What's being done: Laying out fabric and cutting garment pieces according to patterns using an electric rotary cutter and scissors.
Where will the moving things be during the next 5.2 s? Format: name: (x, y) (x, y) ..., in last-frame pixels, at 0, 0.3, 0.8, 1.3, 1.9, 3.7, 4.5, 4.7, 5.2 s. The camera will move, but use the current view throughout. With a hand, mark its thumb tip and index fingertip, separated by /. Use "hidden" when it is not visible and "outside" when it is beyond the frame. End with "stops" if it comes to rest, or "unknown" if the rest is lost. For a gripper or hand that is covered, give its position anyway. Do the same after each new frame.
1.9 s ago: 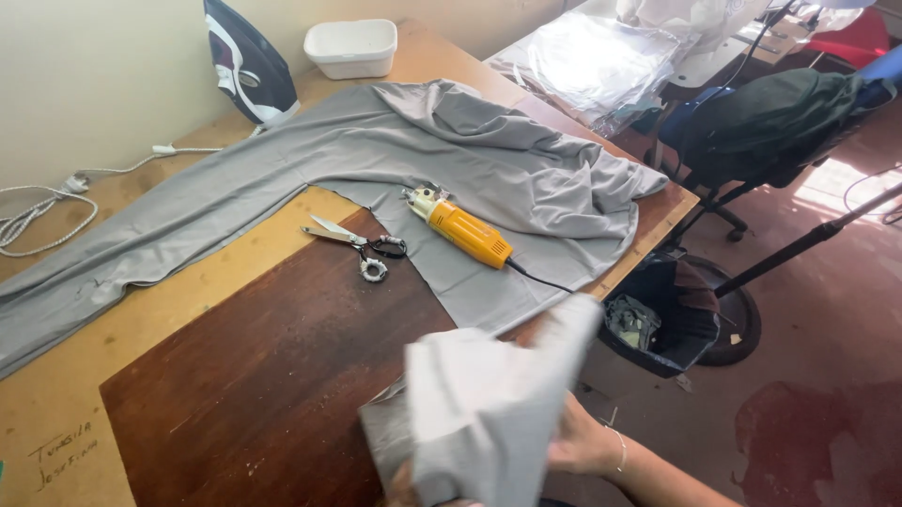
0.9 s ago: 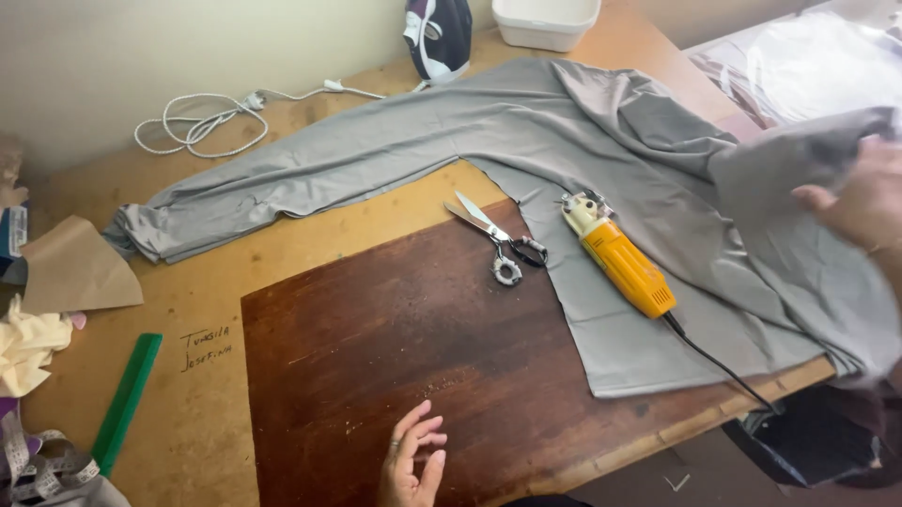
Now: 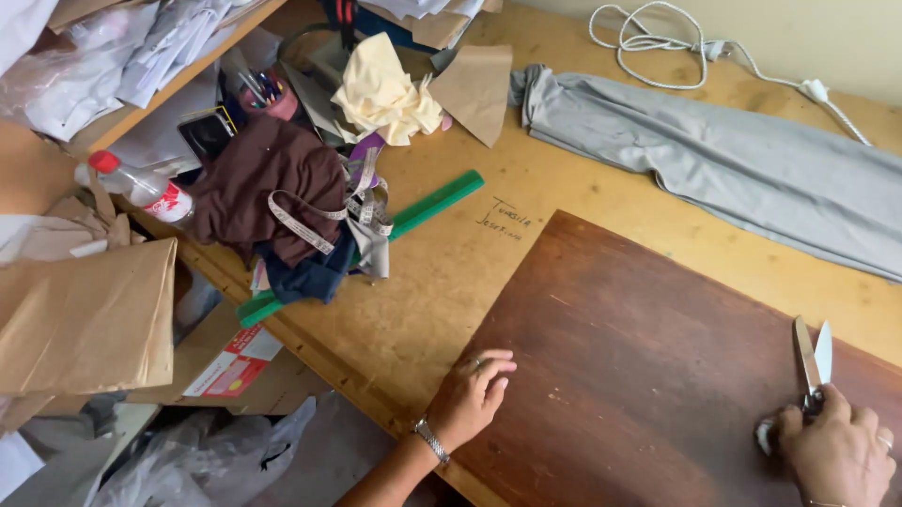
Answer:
metal scissors with wrapped black handles: (812, 394) (628, 328) (403, 204) stops
large gray fabric: (747, 169) (747, 169) (747, 169) (763, 172) (736, 395) (612, 352) (597, 386) (598, 361) (625, 353)
brown paper pattern piece: (475, 89) (475, 89) (475, 89) (475, 89) (503, 168) (470, 144) stops
left hand: (502, 378)/(512, 369) (451, 304)/(465, 290) (500, 290)/(511, 276) (553, 159)/(562, 156) (516, 217)/(520, 181) (426, 242)/(430, 256) (515, 320)/(516, 269) (532, 351)/(544, 317) (542, 326)/(559, 278)
right hand: (788, 407)/(830, 388) (609, 343)/(633, 332) (610, 255)/(613, 228) (737, 263)/(743, 261) outside/(798, 476) outside (747, 449)/(785, 422) (686, 401)/(694, 363) (554, 336)/(583, 295)

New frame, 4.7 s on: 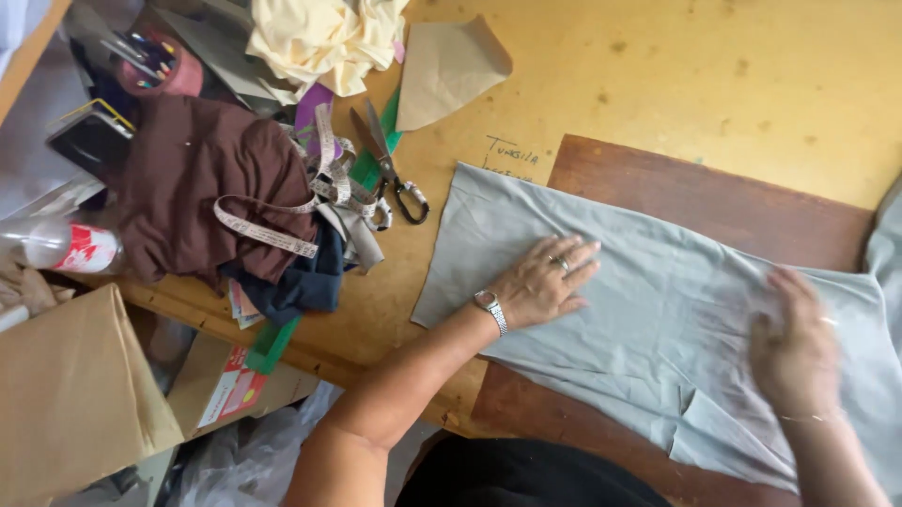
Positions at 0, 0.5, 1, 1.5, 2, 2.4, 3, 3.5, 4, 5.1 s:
large gray fabric: (684, 310) (731, 308) (728, 313) (750, 351) (748, 327) (745, 319) (747, 313) (757, 317) (764, 318) (795, 375)
left hand: (588, 303)/(596, 265) (592, 273)/(599, 213) (556, 269)/(554, 209) (571, 271)/(562, 220) (597, 275)/(594, 211) (597, 275)/(592, 210) (629, 265)/(611, 201) (666, 292)/(673, 232) (635, 376)/(640, 337) (449, 308)/(458, 299)
right hand: (763, 317)/(769, 277) (607, 281)/(631, 227) (601, 451)/(581, 410) outside outside (850, 246)/(874, 255) (812, 265)/(806, 241) (712, 276)/(740, 245) (741, 388)/(748, 381) (724, 429)/(729, 418)

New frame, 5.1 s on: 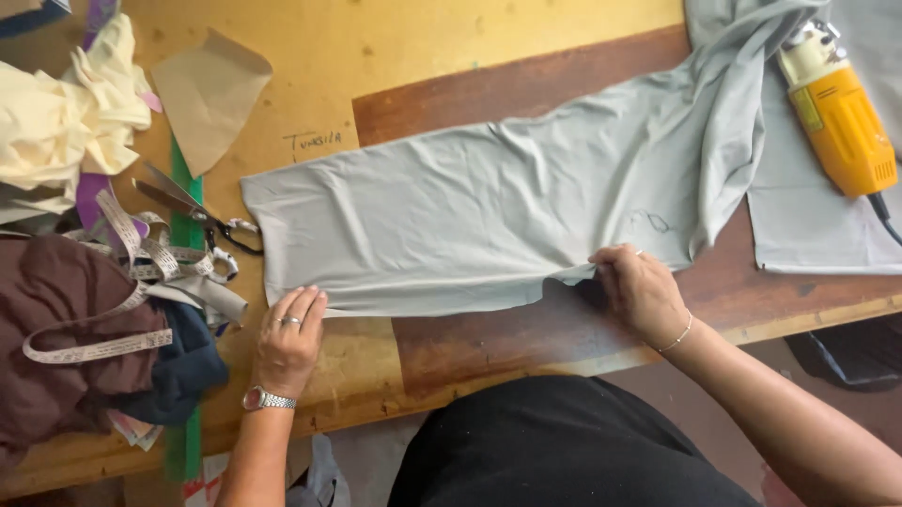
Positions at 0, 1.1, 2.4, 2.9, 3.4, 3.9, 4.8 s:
large gray fabric: (578, 197) (545, 27) (567, 201) (560, 198) (555, 196) (553, 191) (554, 198)
left hand: (323, 307)/(326, 295) (173, 179)/(191, 162) (527, 209)/(511, 160) (485, 131)/(489, 112) (477, 144)/(481, 157) (486, 155)/(490, 159) (523, 184)/(505, 131)
right hand: (596, 271)/(595, 260) (806, 107)/(807, 78) (617, 104)/(623, 97) (535, 129)/(539, 118) (536, 131)/(537, 133) (535, 106)/(545, 101) (553, 166)/(545, 130)

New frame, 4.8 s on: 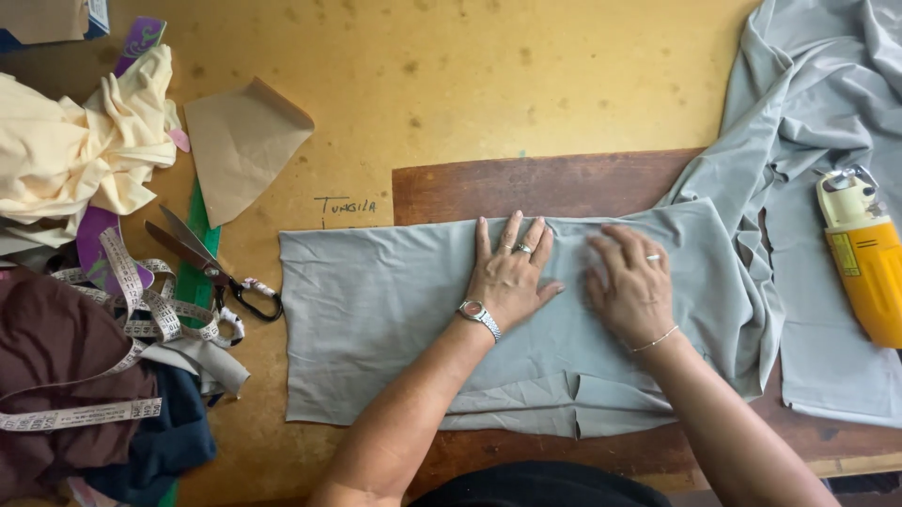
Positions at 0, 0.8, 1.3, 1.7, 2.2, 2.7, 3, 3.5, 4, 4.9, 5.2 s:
left hand: (560, 289)/(549, 233) (550, 305)/(532, 228) (551, 310)/(537, 233) (554, 311)/(537, 233) (584, 300)/(570, 237) (593, 304)/(579, 233) (594, 306)/(579, 232) (466, 294)/(432, 232) (537, 319)/(523, 254) (530, 286)/(525, 236) (536, 277)/(532, 232)
right hand: (594, 275)/(591, 241) (675, 217)/(693, 209) (559, 276)/(547, 243) (599, 249)/(590, 211) (652, 207)/(671, 206) (610, 242)/(602, 220) (615, 246)/(609, 217) (623, 252)/(638, 205) (520, 291)/(526, 235) (516, 389)/(501, 321) (573, 457)/(535, 419)

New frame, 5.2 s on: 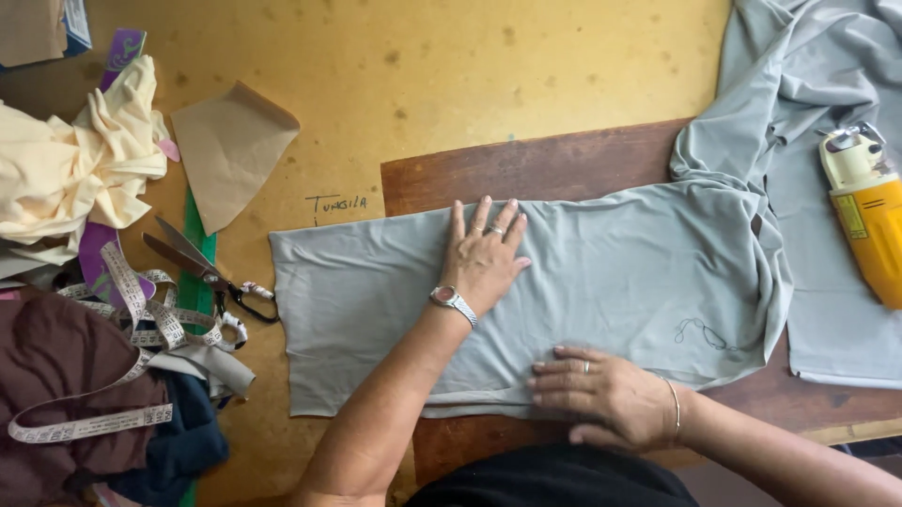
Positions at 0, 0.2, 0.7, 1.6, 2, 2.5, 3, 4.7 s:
large gray fabric: (599, 289) (598, 305) (585, 303) (566, 286) (594, 288) (618, 289) (609, 286) (647, 430)
left hand: (530, 261)/(524, 216) (572, 283)/(565, 230) (515, 305)/(507, 241) (384, 260)/(352, 218) (359, 262)/(326, 219) (405, 334)/(358, 287) (486, 407)/(481, 368) outside
right hand: (571, 438)/(533, 402) (579, 265)/(584, 220) (548, 273)/(562, 214) (605, 227)/(637, 177) (603, 240)/(638, 188) (674, 316)/(684, 281) (744, 324)/(755, 333) (899, 208)/(883, 209)

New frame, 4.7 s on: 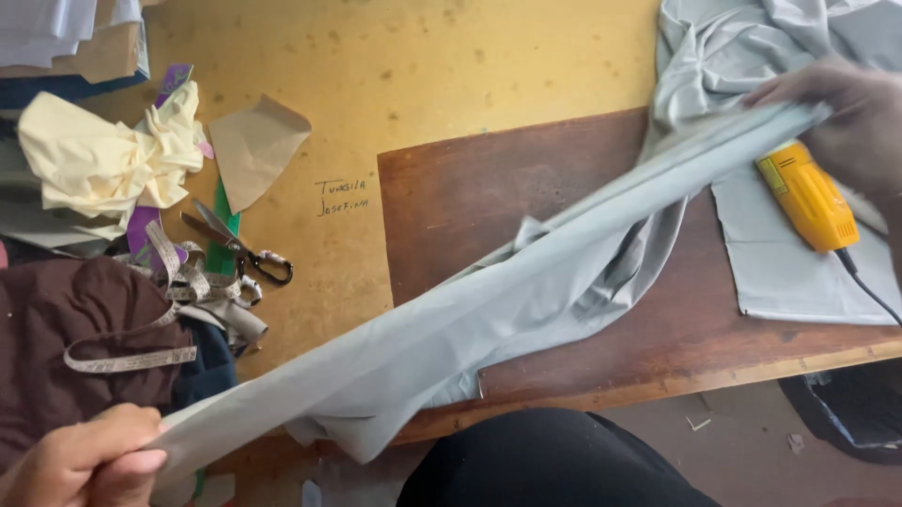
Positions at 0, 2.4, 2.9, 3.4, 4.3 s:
large gray fabric: (578, 268) (506, 162) (522, 196) (536, 204) (540, 203)
left hand: (189, 458)/(176, 443) (236, 127)/(248, 121) (272, 243)/(278, 248) (276, 264)/(290, 272) (305, 287)/(309, 289)

